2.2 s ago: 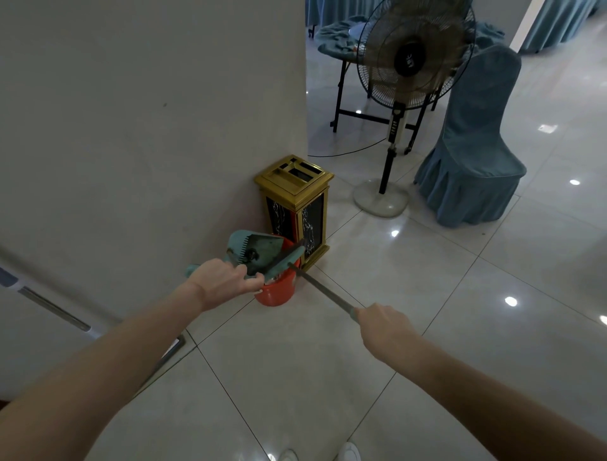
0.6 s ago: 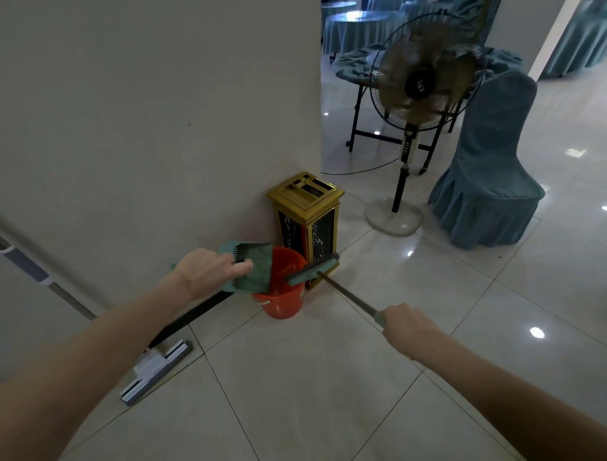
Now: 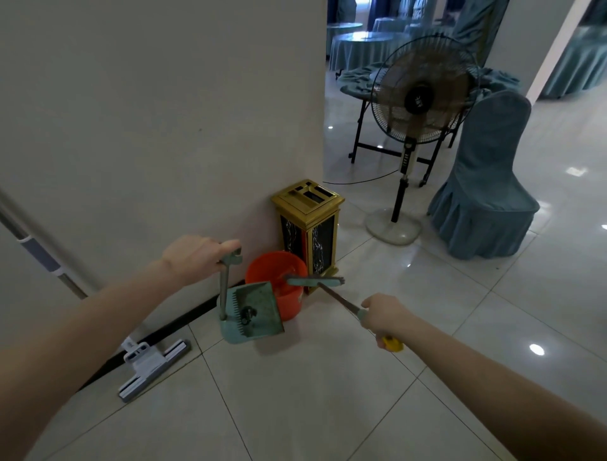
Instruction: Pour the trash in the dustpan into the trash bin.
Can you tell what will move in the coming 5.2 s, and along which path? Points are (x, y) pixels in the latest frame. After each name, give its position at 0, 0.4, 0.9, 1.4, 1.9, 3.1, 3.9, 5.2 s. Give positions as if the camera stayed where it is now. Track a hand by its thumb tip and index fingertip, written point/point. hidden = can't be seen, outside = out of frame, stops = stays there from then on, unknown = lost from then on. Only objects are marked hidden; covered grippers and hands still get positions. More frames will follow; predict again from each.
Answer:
teal long-handled dustpan: (249, 312) (272, 344) (308, 334) (327, 277) (322, 258) (323, 248) (320, 242) (316, 246)
teal broom with yellow tip: (341, 299) (328, 323) (344, 314) (352, 266) (340, 250) (329, 232) (326, 232) (324, 229)
left hand: (227, 260)/(236, 242) (250, 286)/(258, 265) (293, 281)/(301, 267) (322, 248)/(331, 240) (323, 235)/(329, 232) (328, 237)/(322, 220) (332, 220)/(323, 220) (321, 229)/(319, 218)
right hand: (369, 316)/(369, 314) (341, 336)/(344, 343) (345, 316)/(351, 317) (358, 243)/(350, 248) (339, 233)/(340, 234) (327, 216)/(329, 217) (322, 215)/(325, 215) (326, 218)/(332, 218)

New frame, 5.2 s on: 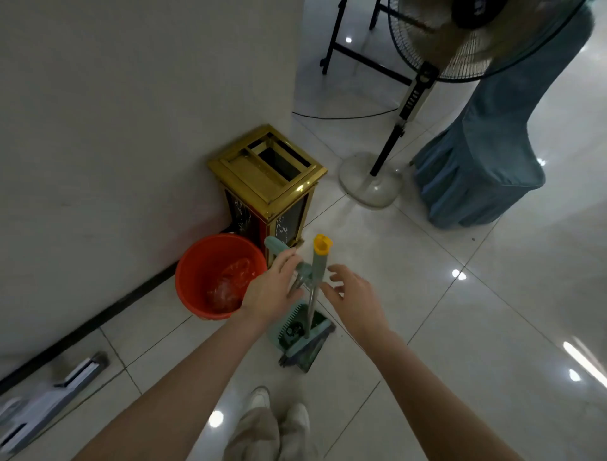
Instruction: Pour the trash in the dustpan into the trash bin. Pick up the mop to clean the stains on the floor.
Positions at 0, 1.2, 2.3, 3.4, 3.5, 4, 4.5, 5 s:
white sponge mop: (47, 404) (47, 404) outside outside outside outside outside outside
left hand: (304, 288)/(300, 260) outside outside unknown
right hand: (318, 281)/(326, 268) outside outside unknown

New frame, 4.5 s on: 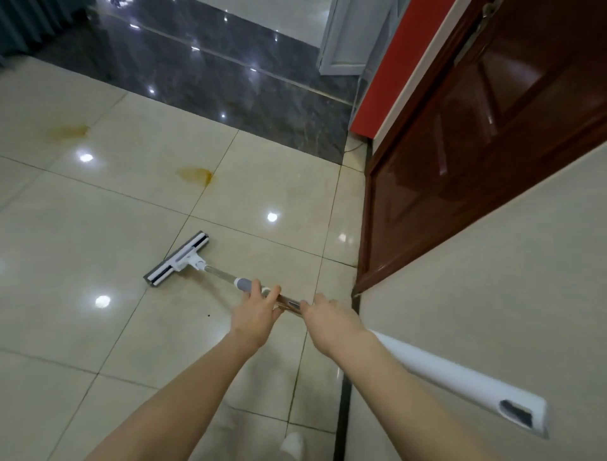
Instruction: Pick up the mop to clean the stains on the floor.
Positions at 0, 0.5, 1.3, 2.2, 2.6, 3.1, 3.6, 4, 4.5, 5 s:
white sponge mop: (291, 305) (296, 366) (280, 384) (270, 407) (281, 424) (282, 422) (285, 414) (289, 372) (283, 339) (271, 292)
left hand: (281, 307)/(275, 291) (279, 357)/(278, 336) (270, 362)/(255, 352) (261, 370)/(245, 356) (276, 401)/(255, 373) (276, 404)/(261, 383) (279, 393)/(263, 377) (281, 358)/(270, 344) (279, 334)/(272, 325) (269, 291)/(267, 286)
right hand: (318, 319)/(307, 300) (335, 407)/(310, 372) (300, 426)/(289, 390) (278, 448)/(269, 416) outside/(290, 430) outside outside (313, 454)/(308, 423) (301, 406)/(299, 371) (289, 340)/(284, 320)

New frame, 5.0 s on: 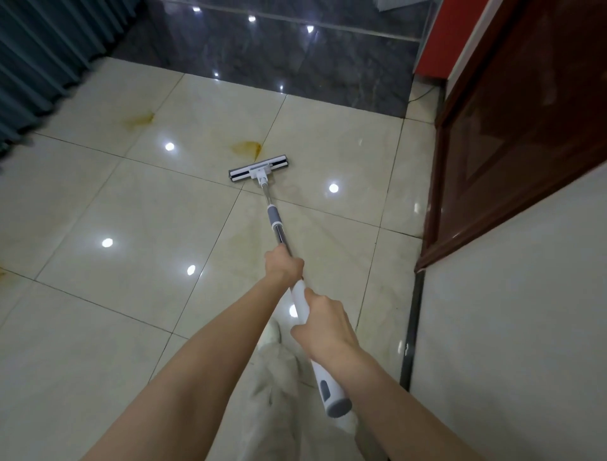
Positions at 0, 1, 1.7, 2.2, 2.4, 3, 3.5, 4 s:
white sponge mop: (289, 263) (237, 129) (271, 178) (304, 226) (300, 209) (242, 119) (255, 64) (253, 32)
left hand: (296, 262)/(294, 257) (245, 139)/(245, 140) (279, 184)/(269, 182) (309, 230)/(298, 223) (306, 217)/(296, 211) (253, 128)/(247, 132) (262, 76)/(257, 82) (258, 45)/(251, 53)
right hand: (303, 321)/(301, 297) (238, 148)/(241, 144) (293, 224)/(288, 196) (354, 287)/(333, 240) (345, 262)/(331, 223) (265, 136)/(259, 114) (285, 63)/(274, 57) (283, 26)/(268, 22)

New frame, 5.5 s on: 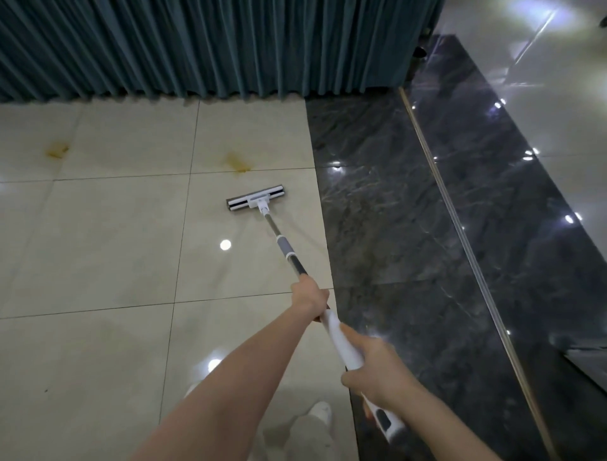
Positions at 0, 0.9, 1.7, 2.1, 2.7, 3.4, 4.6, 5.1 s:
white sponge mop: (311, 293) (251, 155) (250, 175) (294, 224) (278, 207) (250, 103) (307, 94) (329, 76)
left hand: (322, 291)/(310, 286) (261, 164)/(257, 165) (261, 186)/(252, 180) (306, 229)/(294, 225) (284, 206)/(273, 203) (259, 115)/(250, 118) (314, 99)/(303, 102) (331, 85)/(322, 88)
right hand: (346, 377)/(333, 322) (265, 181)/(262, 160) (262, 204)/(254, 173) (332, 271)/(321, 237) (298, 265)/(304, 236) (269, 113)/(264, 103) (347, 112)/(339, 94) (366, 80)/(351, 70)

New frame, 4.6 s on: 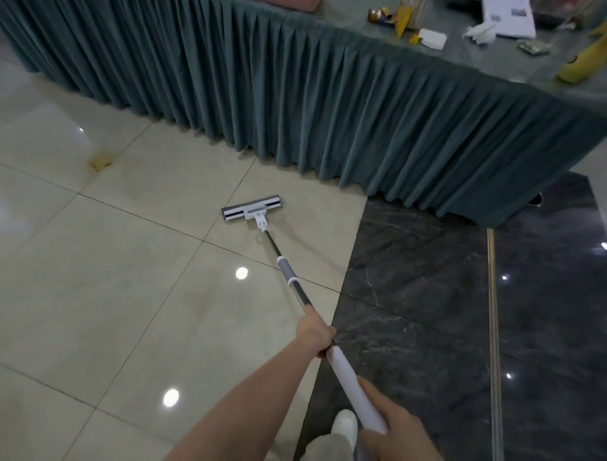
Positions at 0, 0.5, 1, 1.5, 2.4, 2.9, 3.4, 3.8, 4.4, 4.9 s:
white sponge mop: (318, 325) (367, 304) (412, 316) (492, 355) (491, 337) (436, 312) (365, 259) (288, 192) (200, 124) (128, 97)
left hand: (330, 327)/(315, 314) (369, 303)/(356, 296) (407, 313)/(392, 309) (479, 345)/(456, 340) (476, 331)/(448, 325) (425, 306)/(404, 302) (355, 253)/(345, 250) (288, 191)/(277, 192) (204, 128)/(194, 132) (132, 103)/(129, 105)
right hand: (354, 443)/(361, 374) (417, 376)/(403, 325) (478, 391)/(451, 340) outside/(555, 377) (588, 400)/(529, 348) (503, 354)/(458, 317) (413, 284)/(375, 259) (330, 205)/(302, 190) (232, 129)/(208, 123) (149, 96)/(128, 89)

